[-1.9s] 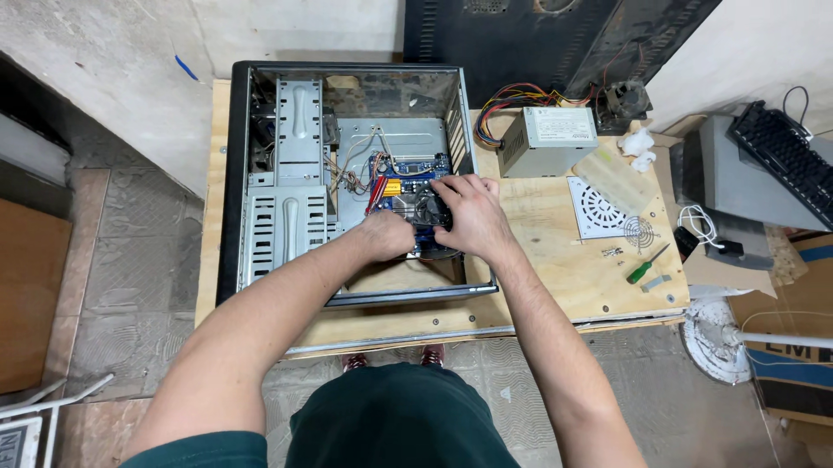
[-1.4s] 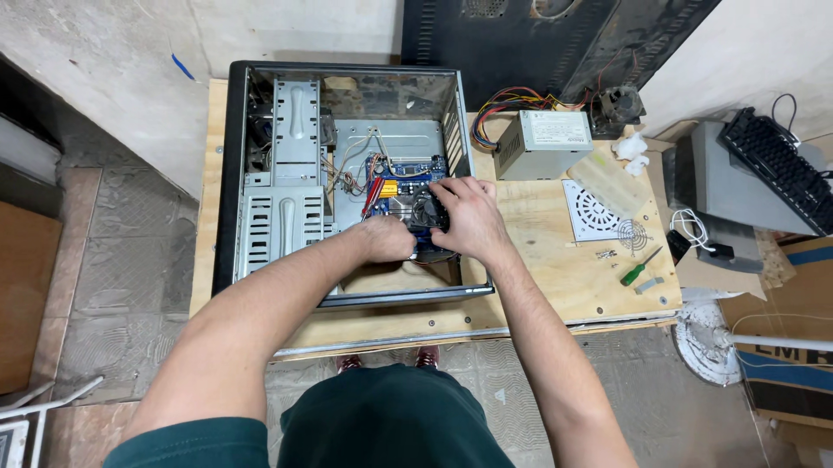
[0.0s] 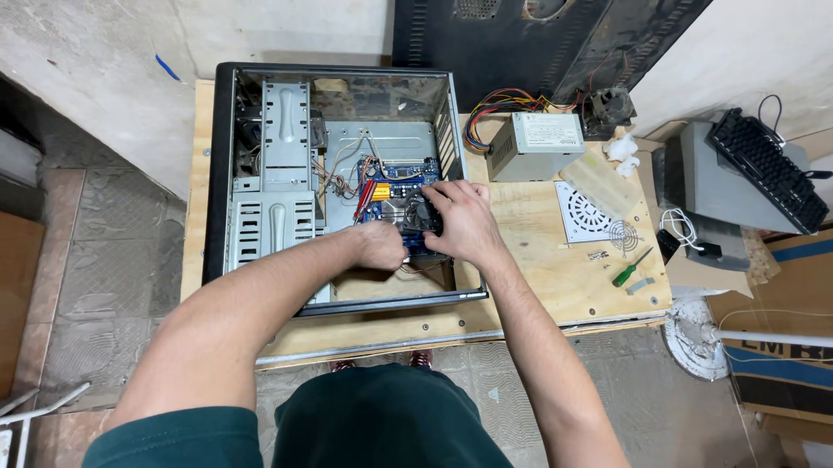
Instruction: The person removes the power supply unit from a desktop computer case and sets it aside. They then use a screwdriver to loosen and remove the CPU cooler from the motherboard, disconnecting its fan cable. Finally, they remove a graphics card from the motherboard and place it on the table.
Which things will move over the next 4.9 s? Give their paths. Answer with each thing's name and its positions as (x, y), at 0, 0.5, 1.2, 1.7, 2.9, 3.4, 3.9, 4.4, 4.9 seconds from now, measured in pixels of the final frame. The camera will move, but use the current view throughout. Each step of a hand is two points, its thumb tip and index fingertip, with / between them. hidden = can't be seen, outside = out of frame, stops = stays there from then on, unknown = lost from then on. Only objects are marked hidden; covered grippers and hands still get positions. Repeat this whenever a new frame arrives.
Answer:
left hand: (387, 256)/(380, 257) (388, 251)/(379, 256) (391, 256)/(384, 254) (392, 253)/(387, 255) (397, 250)/(389, 257) (406, 248)/(411, 250) (416, 250)/(418, 253) (416, 247)/(417, 248) (368, 244)/(359, 241)

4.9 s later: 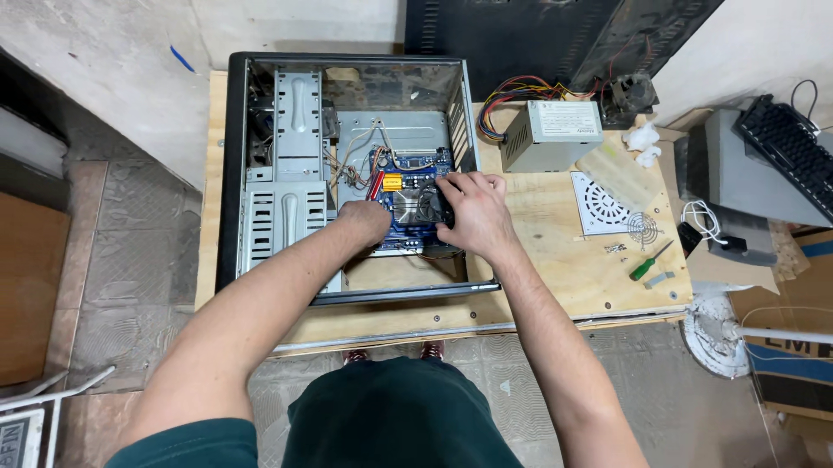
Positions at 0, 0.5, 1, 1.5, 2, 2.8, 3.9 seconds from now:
left hand: (379, 235)/(370, 232) (368, 231)/(365, 224) (397, 236)/(394, 232) (394, 227)/(396, 226) (394, 205)/(400, 200) (394, 238)/(392, 245) (396, 238)/(392, 245)

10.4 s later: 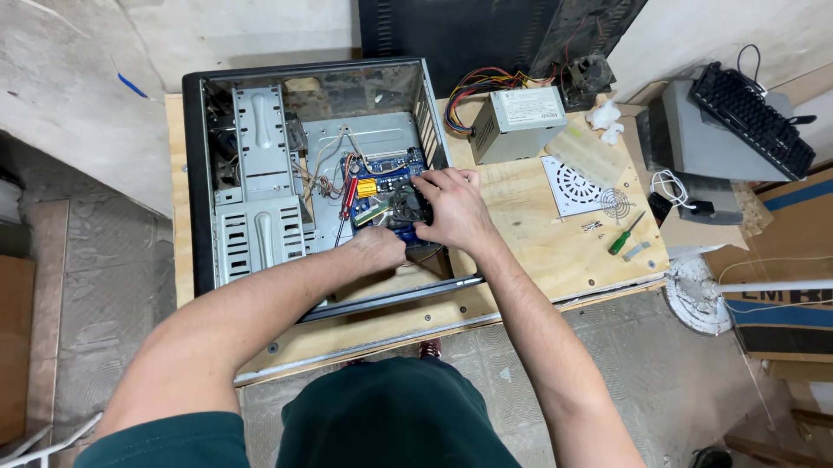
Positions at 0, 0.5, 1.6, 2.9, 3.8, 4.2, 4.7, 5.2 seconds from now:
left hand: (388, 249)/(383, 261) (381, 249)/(378, 261) (387, 247)/(384, 258) (385, 245)/(381, 253) (380, 245)/(377, 253) (378, 248)/(371, 251) (377, 252)/(371, 254) (380, 245)/(374, 247)

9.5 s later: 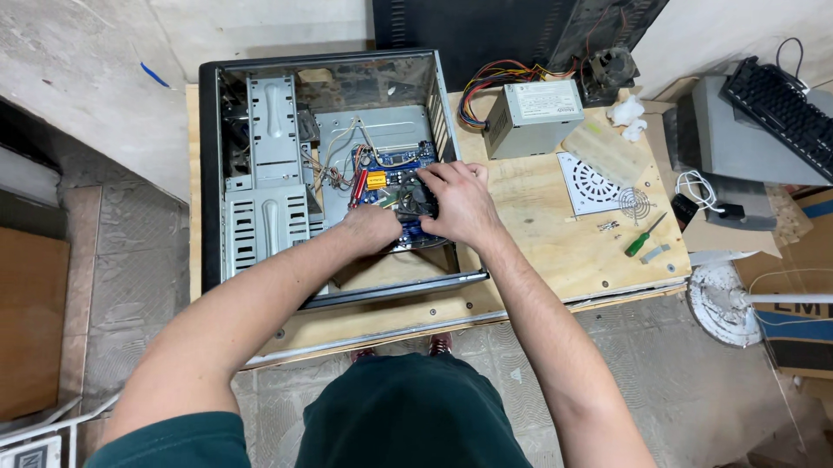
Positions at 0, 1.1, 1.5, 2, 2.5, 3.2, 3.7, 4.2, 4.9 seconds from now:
black CPU cooler fan with cable: (418, 198) (420, 197) (422, 196) (420, 195) (419, 193) (417, 197) (417, 197) (422, 183) (555, 117)
left hand: (379, 231)/(380, 238) (389, 236)/(378, 242) (389, 237)/(374, 237) (390, 242)/(384, 242) (384, 237)/(376, 242) (383, 241)/(378, 246) (380, 221)/(375, 229) (392, 204)/(390, 201) (513, 141)/(507, 138)
right hand: (424, 221)/(419, 174) (428, 220)/(424, 174) (429, 219)/(425, 175) (428, 218)/(425, 172) (426, 217)/(423, 172) (425, 221)/(421, 174) (425, 221)/(420, 174) (426, 205)/(424, 152) (561, 146)/(555, 92)

